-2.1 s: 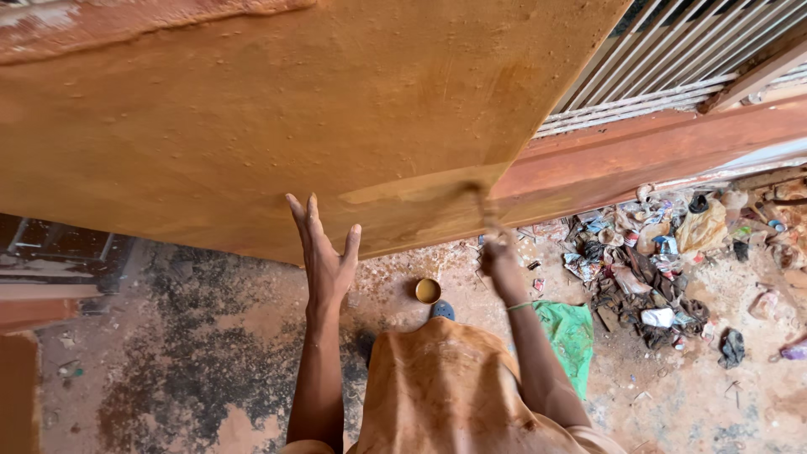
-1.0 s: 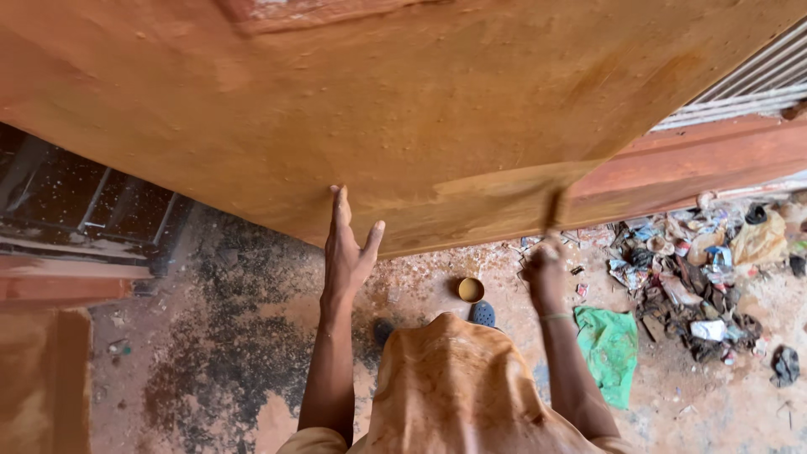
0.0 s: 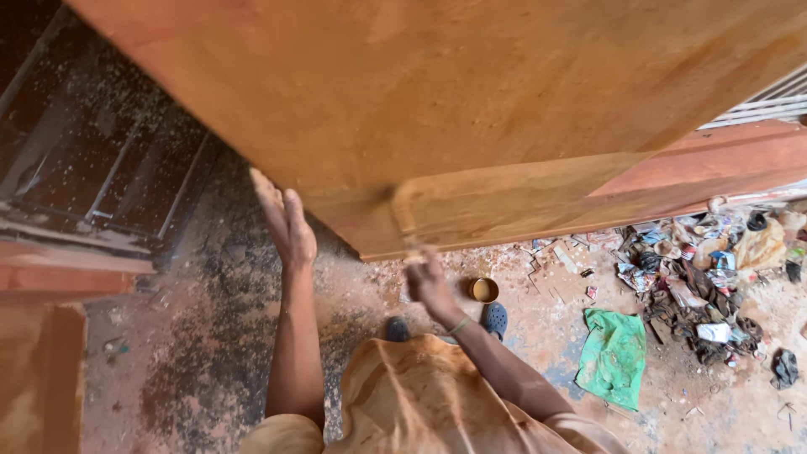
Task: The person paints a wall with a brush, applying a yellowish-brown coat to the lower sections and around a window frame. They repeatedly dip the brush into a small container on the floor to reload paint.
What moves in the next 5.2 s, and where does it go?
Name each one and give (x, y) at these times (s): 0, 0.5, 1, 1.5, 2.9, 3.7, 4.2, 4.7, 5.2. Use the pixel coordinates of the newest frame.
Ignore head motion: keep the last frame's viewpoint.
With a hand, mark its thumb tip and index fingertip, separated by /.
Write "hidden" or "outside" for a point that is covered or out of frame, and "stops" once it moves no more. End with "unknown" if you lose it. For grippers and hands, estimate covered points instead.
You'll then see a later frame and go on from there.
wide flat paintbrush: (406, 222) (524, 222) (351, 229) (515, 212) (404, 236) (356, 243) (428, 214) (390, 219) (384, 223)
left hand: (290, 187)/(249, 165) (328, 213)/(287, 182) (286, 202)/(273, 179) (306, 214)/(279, 185) (312, 204)/(286, 179) (311, 198)/(278, 177) stops
right hand: (414, 259)/(410, 258) (515, 244)/(517, 237) (362, 260)/(357, 246) (490, 240)/(489, 245) (404, 260)/(403, 245) (366, 269)/(366, 265) (415, 244)/(416, 234) (401, 259)/(399, 238) (384, 245)/(375, 261)

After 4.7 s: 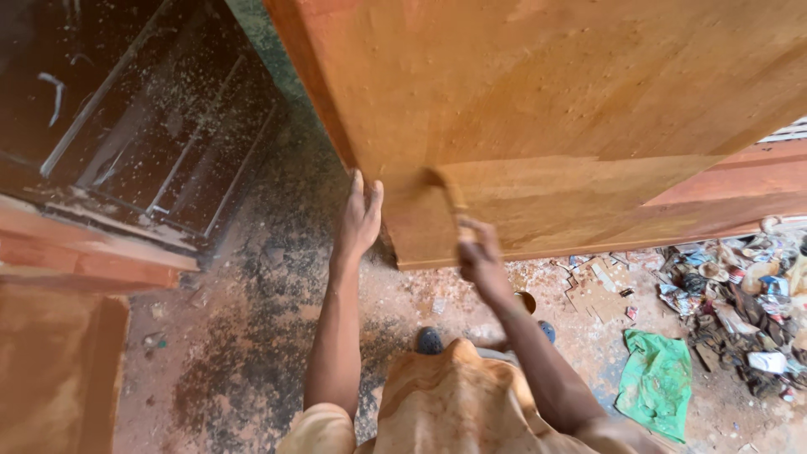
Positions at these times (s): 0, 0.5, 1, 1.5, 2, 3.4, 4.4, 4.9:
wide flat paintbrush: (455, 204) (447, 209) (500, 224) (402, 239) (640, 210) (650, 182) (769, 183) (605, 217)
left hand: (379, 180)/(352, 166) (380, 180)/(349, 164) (378, 181)/(347, 164) (366, 174)/(346, 160) (362, 176)/(343, 160) (559, 182)/(523, 157) (587, 181)/(549, 161) (606, 177)/(567, 154)
right hand: (466, 243)/(463, 223) (448, 230)/(436, 247) (498, 248)/(500, 236) (418, 260)/(412, 249) (629, 223)/(619, 227) (662, 208)/(651, 193) (766, 215)/(770, 199) (629, 248)/(619, 228)

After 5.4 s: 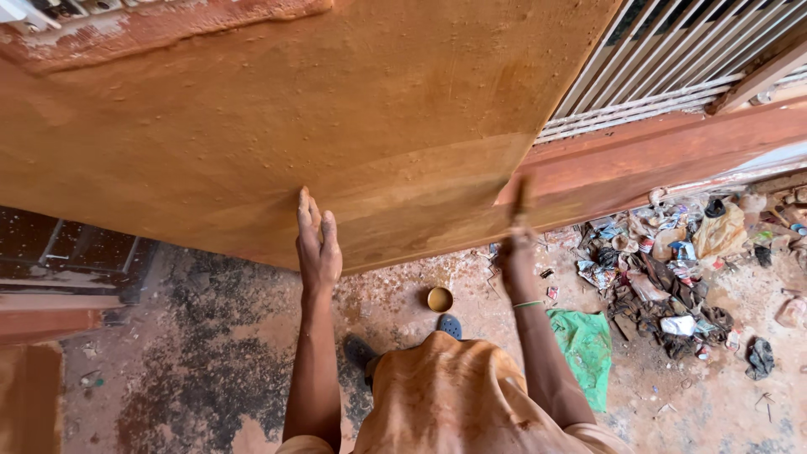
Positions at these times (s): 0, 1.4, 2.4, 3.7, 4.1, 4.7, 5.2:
wide flat paintbrush: (520, 211) (522, 182) (492, 194) (385, 192) (341, 206) (413, 173) (432, 195)
left hand: (328, 213)/(303, 189) (264, 225)/(236, 203) (173, 235)/(146, 211) (202, 268)/(166, 210) (259, 301)/(245, 221) (325, 292)/(347, 236) (208, 232)/(147, 181)
right hand: (511, 228)/(513, 229) (508, 224)/(520, 200) (479, 235)/(494, 217) (367, 237)/(387, 217) (352, 263)/(354, 232) (402, 228)/(415, 210) (425, 239)/(427, 226)

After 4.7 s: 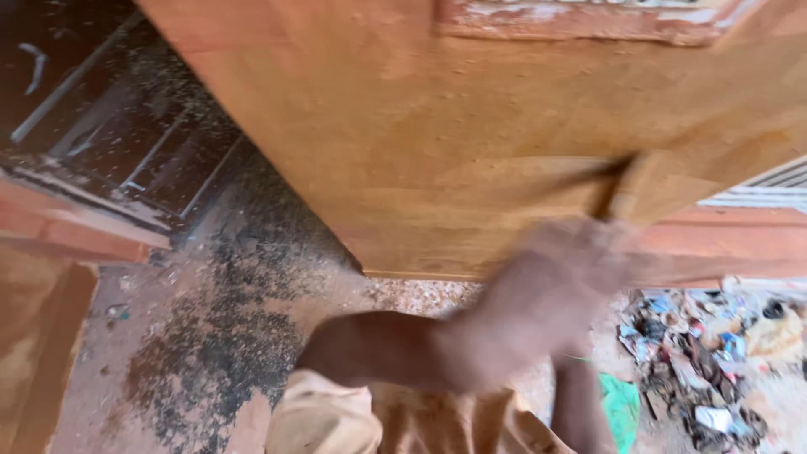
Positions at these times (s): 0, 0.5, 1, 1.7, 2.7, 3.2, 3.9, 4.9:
wide flat paintbrush: (614, 202) (645, 228) (506, 208) (608, 206) (546, 214) (702, 197) (495, 243) (544, 294)
left hand: (595, 301)/(646, 254) (424, 208)/(394, 145) (423, 204)/(385, 137) (426, 205)/(383, 141) (423, 204)/(390, 144) (423, 208)/(393, 148) (425, 205)/(392, 146) (460, 293)/(433, 246)
right hand: (585, 251)/(601, 237) (625, 270)/(629, 257) (491, 262)/(497, 239) (567, 246)/(579, 241) (528, 265)/(533, 247) (707, 263)/(685, 233) (514, 289)/(511, 278) (563, 340)/(559, 319)

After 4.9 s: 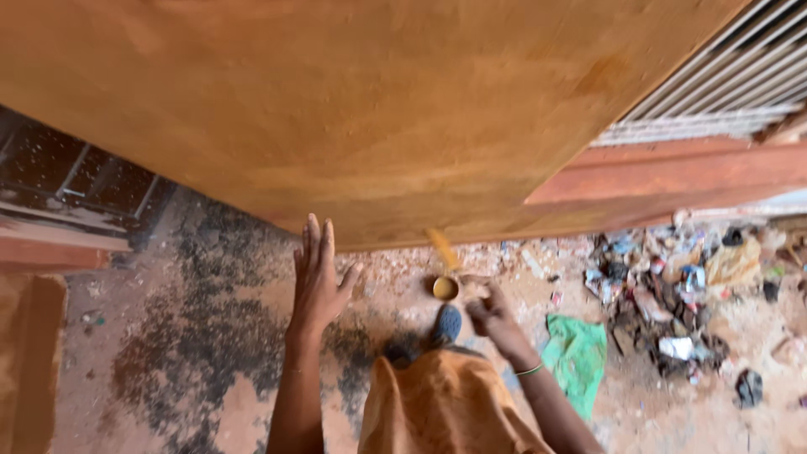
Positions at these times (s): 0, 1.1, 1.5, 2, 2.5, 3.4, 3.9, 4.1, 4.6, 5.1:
wide flat paintbrush: (450, 259) (422, 301) (437, 276) (432, 277) (432, 286) (458, 268) (466, 270) (480, 269) (422, 273) (433, 252)
left hand: (359, 265)/(325, 220) (378, 314)/(360, 277) (404, 305)/(391, 275) (404, 298)/(392, 272) (396, 284)/(382, 264) (381, 265)/(358, 253) stops
right hand: (468, 301)/(466, 281) (429, 335)/(435, 314) (443, 297)/(448, 283) (434, 280)/(439, 270) (445, 297)/(441, 288) (445, 293)/(445, 296) (465, 295)/(466, 283) (468, 291)/(475, 283) (428, 300)/(428, 285) (434, 284)/(436, 270)

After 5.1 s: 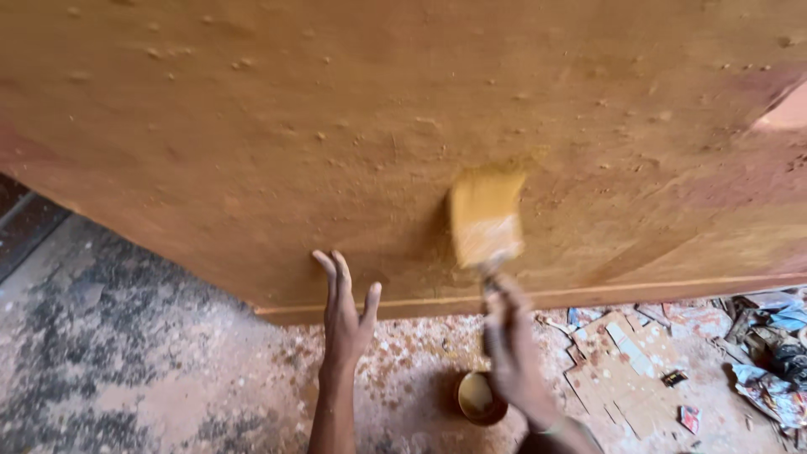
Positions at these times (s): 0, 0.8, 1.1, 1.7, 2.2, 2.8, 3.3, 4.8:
wide flat paintbrush: (488, 242) (429, 238) (407, 316) (503, 211) (479, 293) (536, 173) (495, 284) (451, 271)
left hand: (376, 286)/(331, 250) (360, 277)/(337, 243) (360, 278)/(340, 241) (371, 270)/(340, 235) (377, 233)/(332, 190) (381, 205)/(340, 155) (392, 211)/(343, 161) (398, 225)/(360, 166)
right hand: (493, 321)/(498, 285) (440, 317)/(440, 277) (417, 361)/(418, 331) (510, 309)/(523, 255) (493, 337)/(488, 308) (532, 249)/(544, 217) (501, 319)/(498, 295) (459, 310)/(457, 307)

